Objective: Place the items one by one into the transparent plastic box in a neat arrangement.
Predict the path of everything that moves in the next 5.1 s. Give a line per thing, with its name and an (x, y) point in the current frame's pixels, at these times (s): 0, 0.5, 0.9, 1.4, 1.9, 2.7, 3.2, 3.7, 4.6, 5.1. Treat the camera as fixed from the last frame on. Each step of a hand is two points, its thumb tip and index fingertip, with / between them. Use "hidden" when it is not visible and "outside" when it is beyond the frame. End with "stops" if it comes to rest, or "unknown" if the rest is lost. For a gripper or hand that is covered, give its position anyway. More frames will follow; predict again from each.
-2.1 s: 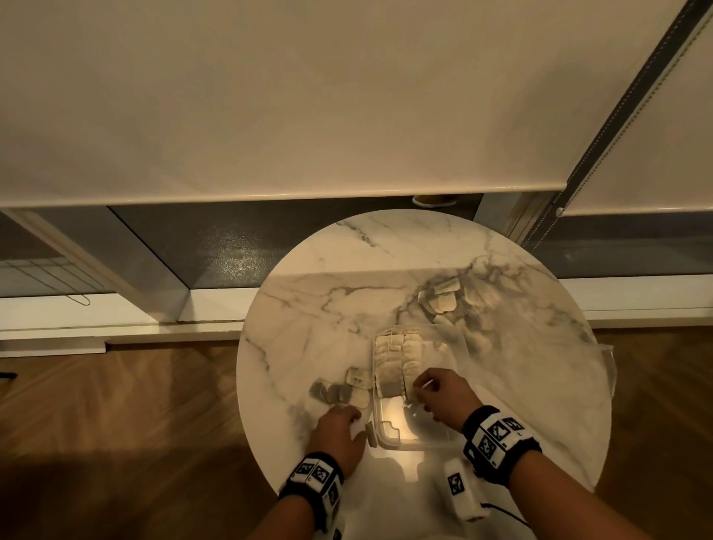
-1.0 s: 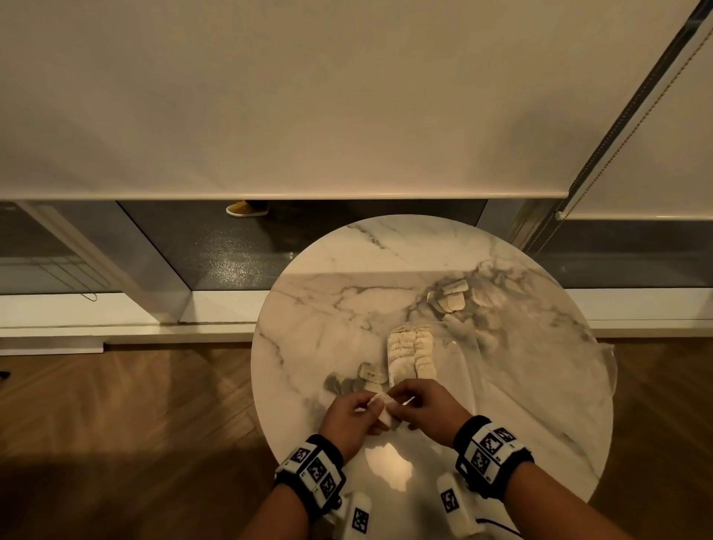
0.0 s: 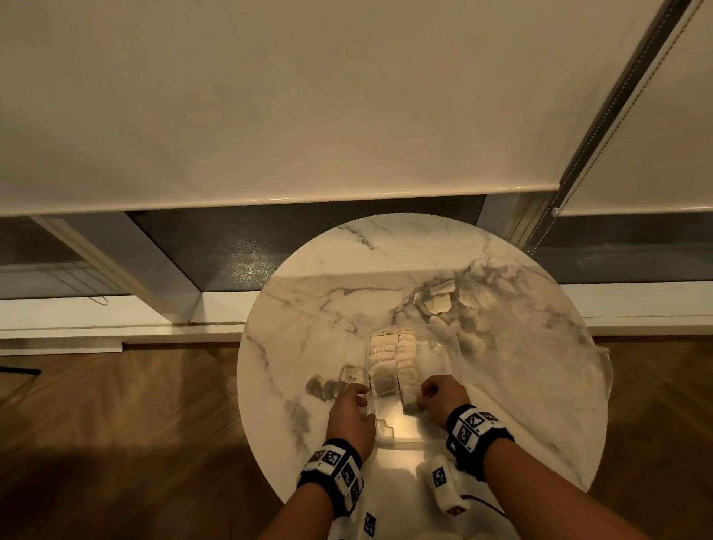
small white sachet: (353, 374) (353, 374) (353, 374) (353, 374) (353, 374) (341, 379) (334, 382) (372, 370) (410, 406) (407, 409)
left hand: (370, 412)/(369, 390) (370, 415)/(371, 397) (368, 409)/(365, 398) (366, 413)/(363, 401) (339, 406)/(341, 400) (344, 382)/(348, 372) (334, 384)/(332, 384) (374, 375)/(374, 374) (369, 411)/(352, 381) (363, 414)/(354, 390)
right hand: (419, 398)/(419, 396) (419, 390)/(417, 386) (413, 395)/(421, 386) (415, 392)/(417, 392) (414, 391)/(417, 388) (421, 398)/(418, 397) (409, 401)/(407, 398) (378, 372)/(379, 369) (411, 399)/(413, 396) (413, 398)/(412, 393)

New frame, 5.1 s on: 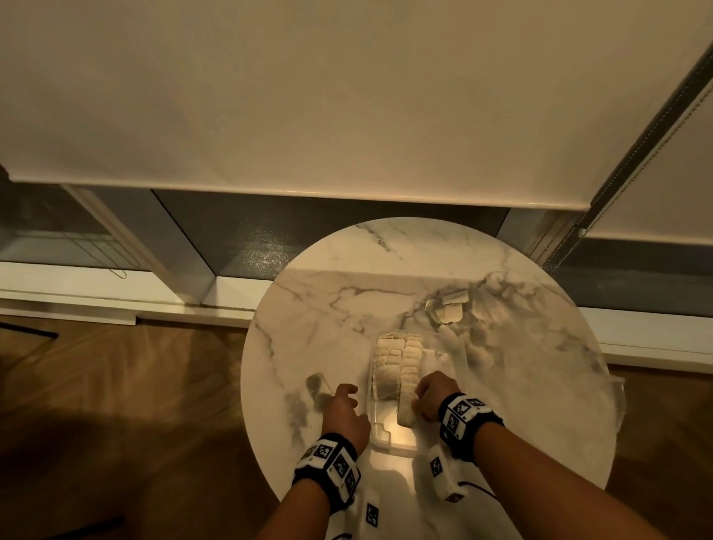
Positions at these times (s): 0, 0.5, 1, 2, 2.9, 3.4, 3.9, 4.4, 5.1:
small white sachet: hidden hidden hidden (353, 380) (407, 403) (408, 421) (410, 412) (411, 416) (409, 427)
left hand: (362, 415)/(356, 390) (361, 413)/(359, 393) (332, 401)/(337, 402) (352, 385)/(350, 381) (371, 414)/(362, 379) (373, 409)/(361, 378) (424, 454)/(416, 438) (423, 454)/(416, 437) (383, 417)/(390, 416)
right hand: (414, 406)/(413, 400) (422, 402)/(419, 398) (414, 397)/(410, 399) (384, 393)/(385, 389) (415, 395)/(415, 397) (417, 421)/(415, 415) (420, 413)/(419, 408) (418, 409)/(419, 404) (421, 404)/(421, 402)

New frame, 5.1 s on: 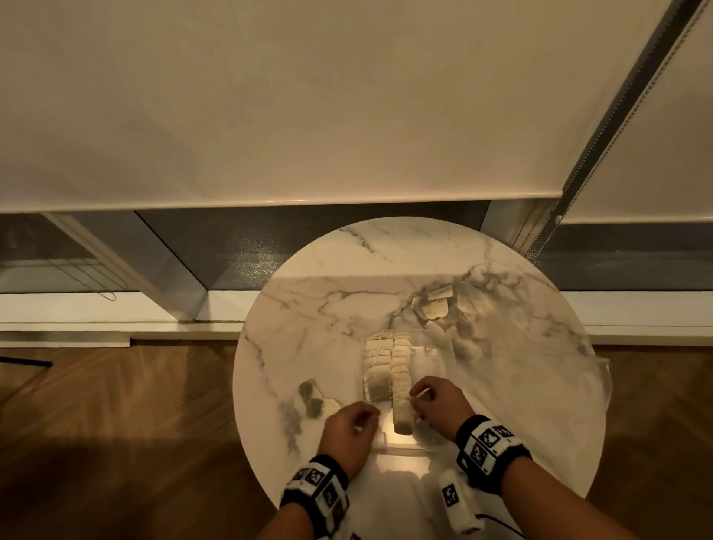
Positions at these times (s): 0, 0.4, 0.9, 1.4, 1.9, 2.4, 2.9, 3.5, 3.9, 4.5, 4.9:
small white sachet: (309, 390) (318, 389) (331, 389) (347, 388) (371, 384) (405, 417) (403, 427) (399, 432) stops
small white sachet: (331, 407) (331, 407) (331, 407) (331, 407) (331, 407) (331, 407) (331, 407) hidden hidden (356, 402) (398, 402)
left hand: (374, 417)/(381, 416) (319, 404)/(323, 389) (321, 403)/(323, 403) (336, 388)/(333, 384) (349, 384)/(348, 383) (327, 413)/(311, 391) (349, 430)/(351, 400) (339, 419)/(343, 409) (331, 418)/(334, 413) (372, 407)/(369, 391) (390, 388)/(388, 389)
right hand: (412, 401)/(411, 399) (404, 405)/(402, 405) (397, 409)/(393, 408) (358, 385)/(357, 374) (374, 385)/(375, 390) (414, 421)/(412, 419) (406, 422)/(408, 418) (404, 429)/(405, 423) (403, 422)/(404, 416) (387, 417)/(380, 392) (406, 406)/(414, 412)

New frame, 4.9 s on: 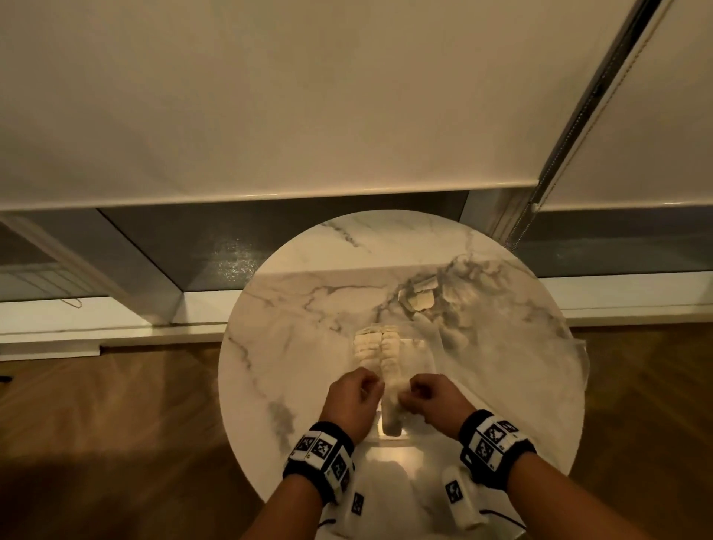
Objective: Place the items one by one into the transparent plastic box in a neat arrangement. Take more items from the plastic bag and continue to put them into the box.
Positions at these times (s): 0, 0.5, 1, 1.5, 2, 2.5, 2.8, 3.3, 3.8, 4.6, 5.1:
clear plastic bag: (491, 337) (491, 337) (491, 337) (491, 337) (491, 337) (491, 337) (491, 337) (491, 337) (491, 337) (491, 337) (502, 348)
small white sachet: (394, 395) (420, 382) (413, 392) (394, 420) (391, 425) hidden hidden hidden hidden hidden hidden
left hand: (383, 382)/(381, 382) (419, 433)/(397, 442) (406, 429)/(403, 431) (379, 430)/(372, 401) (380, 430)/(375, 399) (406, 459)/(403, 437) (396, 443)/(399, 435) (414, 440)/(412, 438) (508, 455)/(509, 447) (541, 451)/(539, 442) (536, 431)/(537, 421)
right hand: (399, 398)/(407, 404) (419, 392)/(431, 401) (413, 403)/(420, 402) (405, 428)/(402, 420) (400, 421)/(401, 413) (407, 404)/(409, 401) (428, 406)/(424, 400) (497, 386)/(493, 379) (571, 405)/(577, 406) (552, 381)/(568, 383) (542, 393)/(549, 384)

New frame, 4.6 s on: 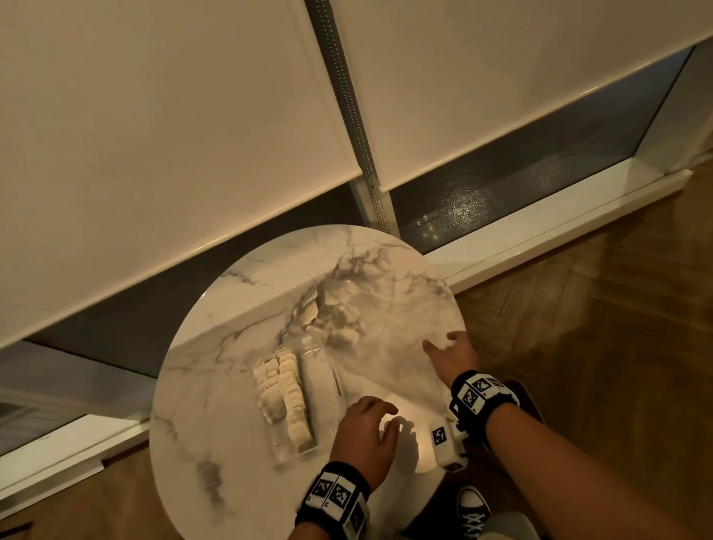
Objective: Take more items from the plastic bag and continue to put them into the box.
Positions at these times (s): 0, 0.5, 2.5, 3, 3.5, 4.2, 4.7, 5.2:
clear plastic bag: (385, 332) (383, 329) (355, 314) (346, 310) (374, 321) (390, 329) (401, 336) (401, 336)
bunch of white sachets: (312, 311) (312, 311) hidden hidden (330, 318) (391, 338) (359, 313) (238, 391)
left hand: (395, 418)/(399, 409) (386, 401)/(392, 391) (357, 356)/(364, 357) (343, 346)/(349, 349) (349, 349)/(356, 350) (353, 326)/(354, 325) (356, 337)/(389, 343) (256, 383)/(272, 376)
right hand: (424, 343)/(446, 338) (409, 360)/(416, 348) unknown

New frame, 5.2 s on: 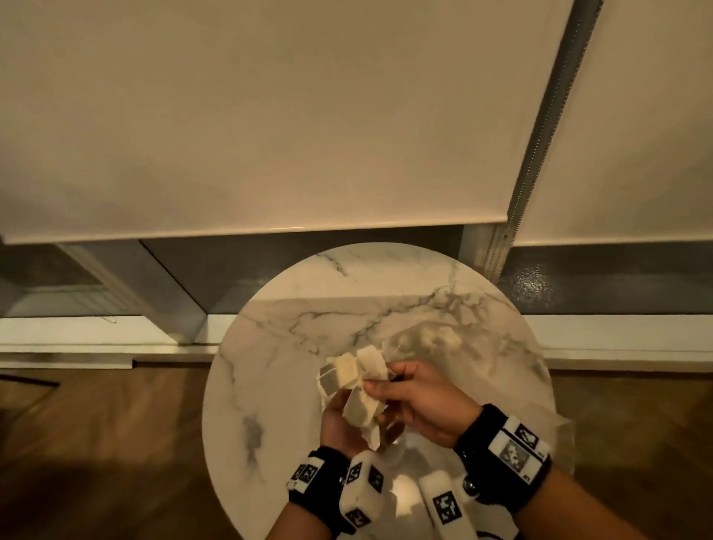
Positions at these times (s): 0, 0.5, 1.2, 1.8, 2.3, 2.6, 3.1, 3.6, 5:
bunch of white sachets: (356, 385) (270, 422) (263, 421) (262, 428) (269, 429) (279, 429) (262, 430) stops
small white sachet: hidden hidden hidden (262, 398) (290, 385) (304, 393) (298, 393) (334, 394) (328, 398)
left hand: (367, 383)/(387, 385) (240, 397)/(284, 397) (263, 406)/(279, 399) (266, 412)/(275, 406) (266, 414)/(271, 407) (273, 420)/(278, 406) (294, 393)/(298, 390) (304, 418)/(304, 407) (331, 421)/(335, 417)
right hand: (366, 388)/(355, 383) (278, 420)/(282, 426) (267, 398)/(272, 384) (257, 394)/(259, 398) (300, 374)/(301, 369) (311, 388)/(310, 378) (307, 391)/(307, 379) (333, 401)/(340, 382) (350, 395)/(351, 392)

